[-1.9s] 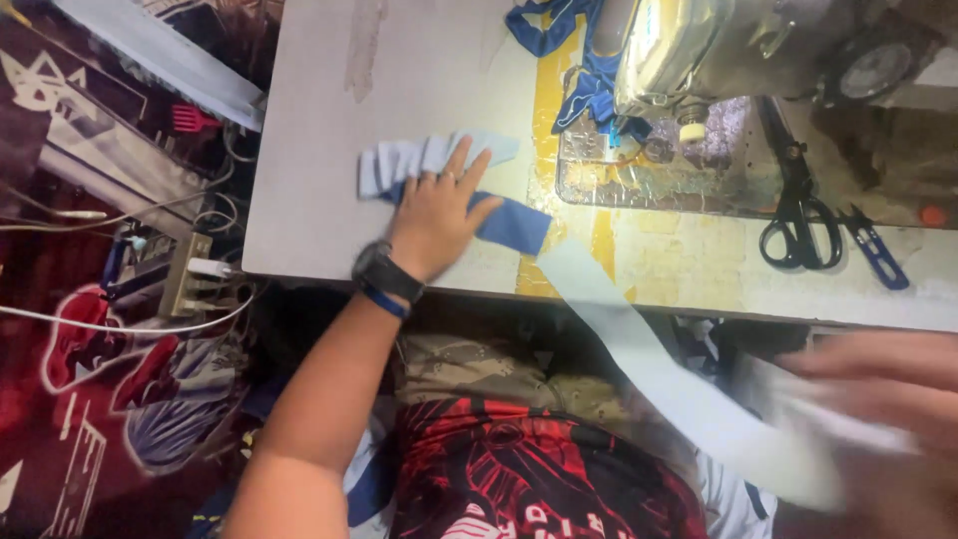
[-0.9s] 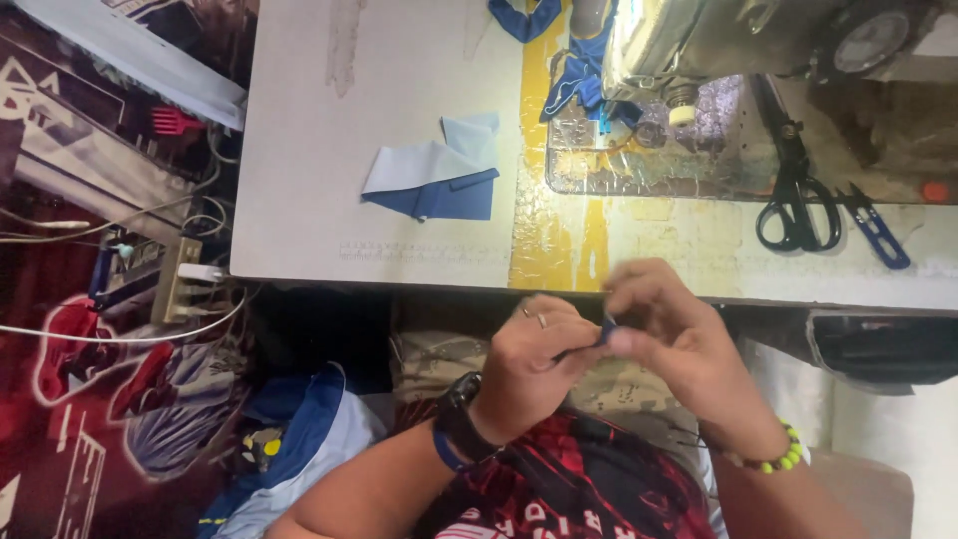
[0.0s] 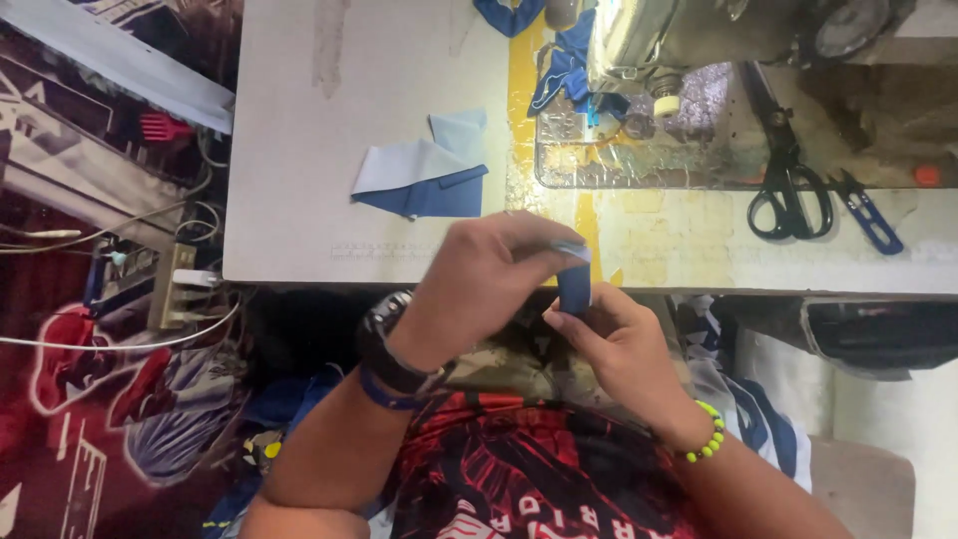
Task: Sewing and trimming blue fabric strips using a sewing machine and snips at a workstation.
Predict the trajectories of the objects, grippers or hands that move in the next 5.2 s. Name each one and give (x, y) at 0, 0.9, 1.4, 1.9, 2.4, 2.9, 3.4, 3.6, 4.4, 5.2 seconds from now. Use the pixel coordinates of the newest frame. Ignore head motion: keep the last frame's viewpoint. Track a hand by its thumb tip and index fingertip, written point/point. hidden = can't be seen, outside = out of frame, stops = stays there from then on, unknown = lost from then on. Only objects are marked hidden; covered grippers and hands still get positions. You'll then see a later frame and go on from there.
blue fabric strip with pale backing: (573, 284) (567, 229) (583, 204) (588, 193) (588, 229) (576, 261) (578, 254) (579, 237) (576, 220) (578, 237)
left hand: (580, 247)/(584, 237) (569, 159)/(563, 168) (585, 137)/(580, 129) (596, 132)/(583, 117) (600, 133)/(584, 112) (572, 334)/(571, 339) (585, 350)/(582, 360) (578, 350)/(579, 365) (573, 296)/(580, 301) (575, 323)/(572, 336)
right hand: (545, 318)/(552, 305) (570, 303)/(580, 270) (593, 235)/(578, 221) (597, 219)/(585, 206) (564, 323)/(608, 359) (554, 409)/(552, 404) (590, 303)/(581, 282) (583, 318)/(570, 294) (585, 197)/(573, 199) (605, 271)/(591, 252)

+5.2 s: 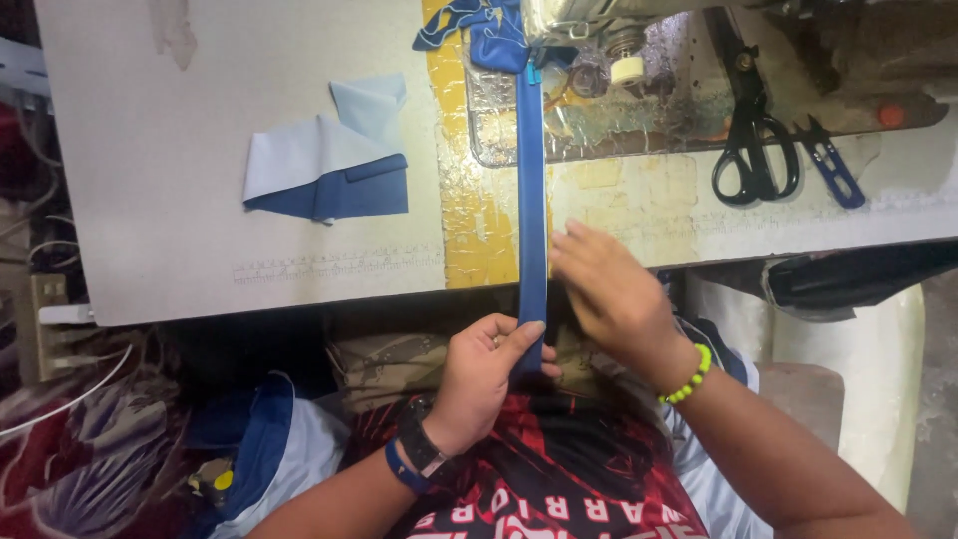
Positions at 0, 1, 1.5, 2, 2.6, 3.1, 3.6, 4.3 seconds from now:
blue fabric strip with pale backing: (531, 225) (522, 206) (520, 212) (519, 241) (545, 273) (538, 264) (536, 205) (515, 130)
left hand: (537, 325)/(535, 339) (533, 300)/(522, 290) (538, 280)/(541, 287) (537, 325)/(539, 332) (544, 341)/(552, 347) (548, 216)/(541, 154) (542, 201)/(528, 149) (532, 193)/(524, 149)
right hand: (566, 271)/(549, 252) (534, 181)/(518, 181) (559, 156)/(543, 144) (539, 278)/(556, 269) (571, 355)/(558, 350) (556, 387)/(537, 368) (558, 381)/(542, 368) (541, 263)/(530, 258)

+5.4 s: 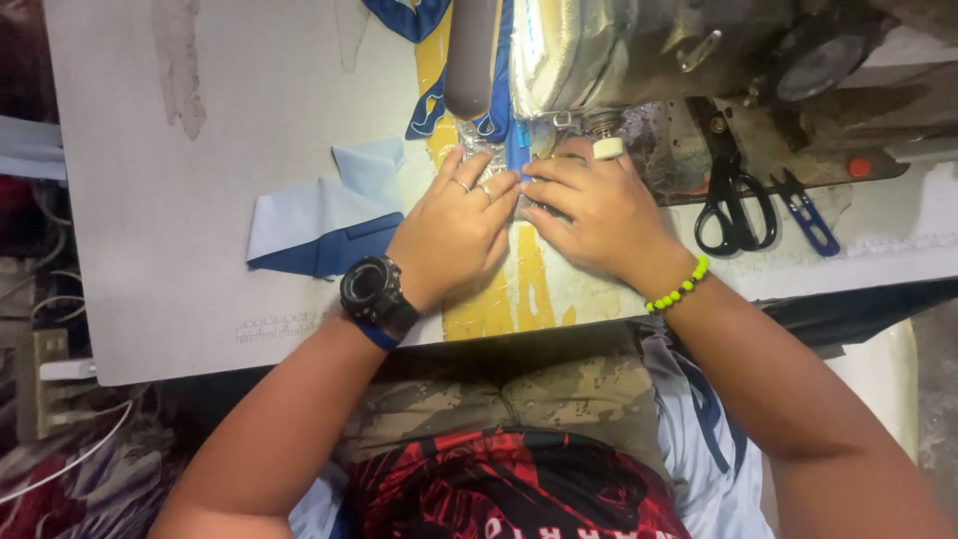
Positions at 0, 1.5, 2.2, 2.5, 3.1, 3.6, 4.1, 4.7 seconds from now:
blue fabric strip with pale backing: (518, 153) (486, 106) stops
blue fabric strip with pale backing: (326, 219) (554, 404) (563, 392) (559, 357) (521, 432) (524, 438) (539, 487) (508, 360)
bunch of sewn blue strips: (431, 45) (431, 45) (431, 45) (431, 45) (437, 17) (428, 32) stops
left hand: (508, 215)/(520, 185) (550, 435)/(529, 413) (490, 420)/(507, 403) (518, 384)/(532, 392) (448, 140)/(432, 125) (554, 466)/(558, 416) (571, 488)/(564, 472) (509, 358)/(514, 337)
right hand: (525, 205)/(526, 189) (573, 399)/(563, 386) (661, 355)/(650, 338) (643, 304)/(627, 312) (561, 447)/(537, 442) (576, 443)/(539, 453) (587, 484)/(542, 493) (492, 386)/(484, 373)

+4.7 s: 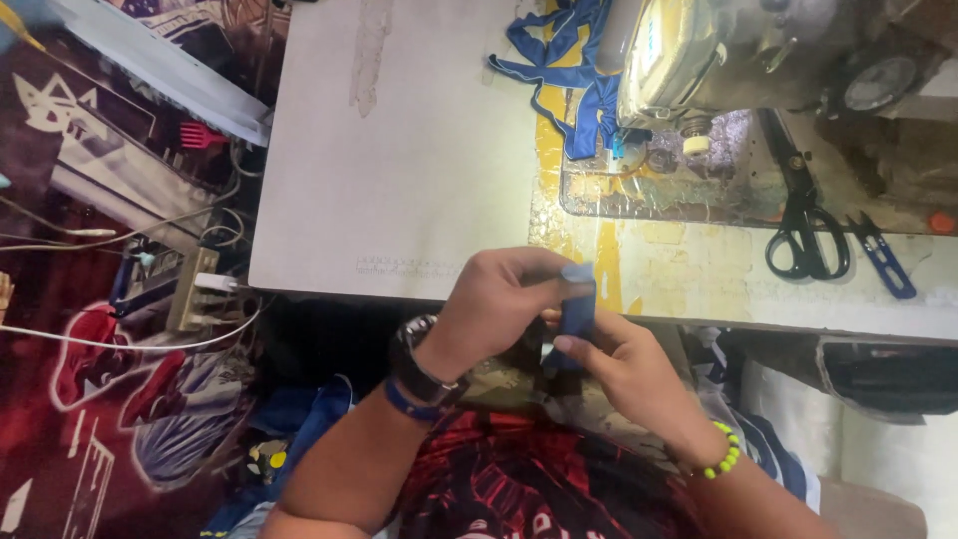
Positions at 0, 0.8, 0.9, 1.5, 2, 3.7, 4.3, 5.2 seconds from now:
blue fabric strip with pale backing: (575, 314) (596, 278) (598, 277) (601, 247) (609, 226) (600, 242) (592, 271) (605, 263)
left hand: (584, 287)/(589, 278) (602, 226)/(604, 214) (607, 222)/(606, 212) (608, 177)/(609, 172) (612, 171)/(607, 168) (617, 162)/(601, 149) (593, 340)/(568, 350) (607, 367)/(598, 388)
right hand: (557, 337)/(550, 329) (582, 328)/(587, 328) (586, 325)/(595, 323) (592, 315)/(606, 297) (623, 273)/(601, 261) unknown

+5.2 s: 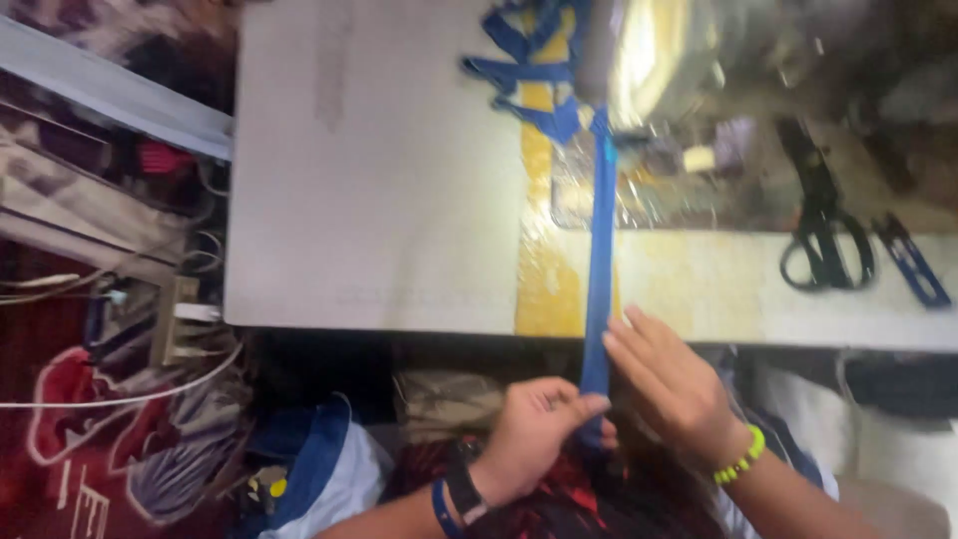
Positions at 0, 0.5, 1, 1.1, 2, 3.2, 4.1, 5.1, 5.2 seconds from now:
blue fabric strip with pale backing: (599, 284) (597, 272) (593, 263) (591, 262) (547, 245) (593, 246) (588, 263) (592, 236) (590, 231)
left hand: (605, 396)/(596, 419) (596, 381)/(595, 392) (584, 355)/(597, 355) (583, 355)/(584, 340) (542, 330)/(548, 341) (587, 359)/(590, 361) (581, 327)/(592, 338) (579, 301)/(587, 307) (578, 283)/(589, 294)
right hand: (625, 388)/(608, 338) (607, 354)/(591, 332) (603, 261)/(592, 257) (603, 245)/(592, 243) (638, 266)/(633, 252) (599, 332)/(586, 307) (604, 209)/(591, 191) (606, 247)/(587, 240) (612, 235)/(588, 222)

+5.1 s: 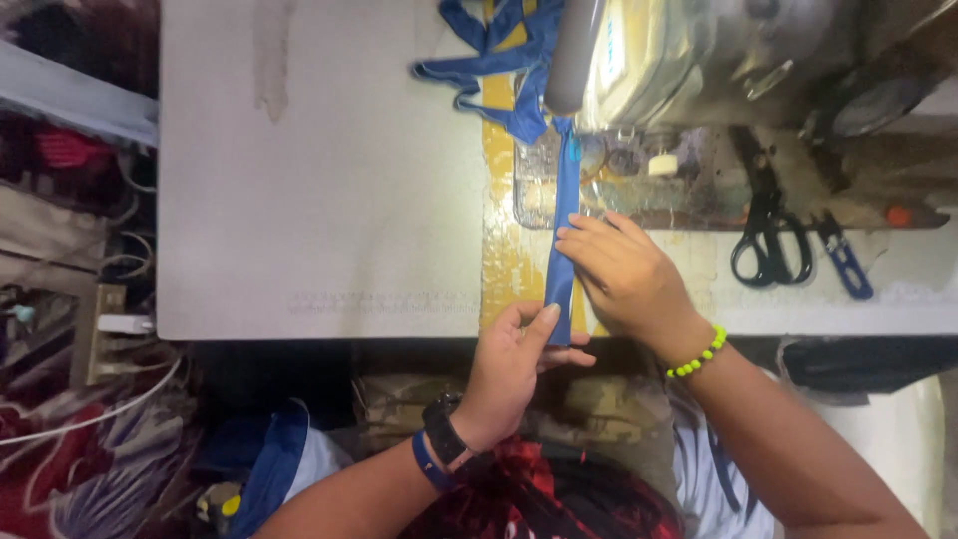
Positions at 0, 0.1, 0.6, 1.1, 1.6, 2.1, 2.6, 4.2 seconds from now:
blue fabric strip with pale backing: (563, 247) (562, 243) (570, 228) (569, 226) (573, 231) (573, 222) (578, 230) (573, 164)
left hand: (552, 313)/(559, 318) (550, 295)/(561, 305) (571, 289)/(574, 307) (569, 283)/(570, 300) (574, 284)/(575, 305) (572, 287)/(570, 304) (583, 240)/(576, 198) (565, 206)/(575, 186)
right hand: (577, 258)/(558, 251) (583, 246)/(559, 233) (589, 275)/(576, 251) (587, 284)/(565, 271) (591, 280)/(596, 263) (579, 301)/(577, 297) (586, 319)/(575, 310) (582, 225)/(593, 187)

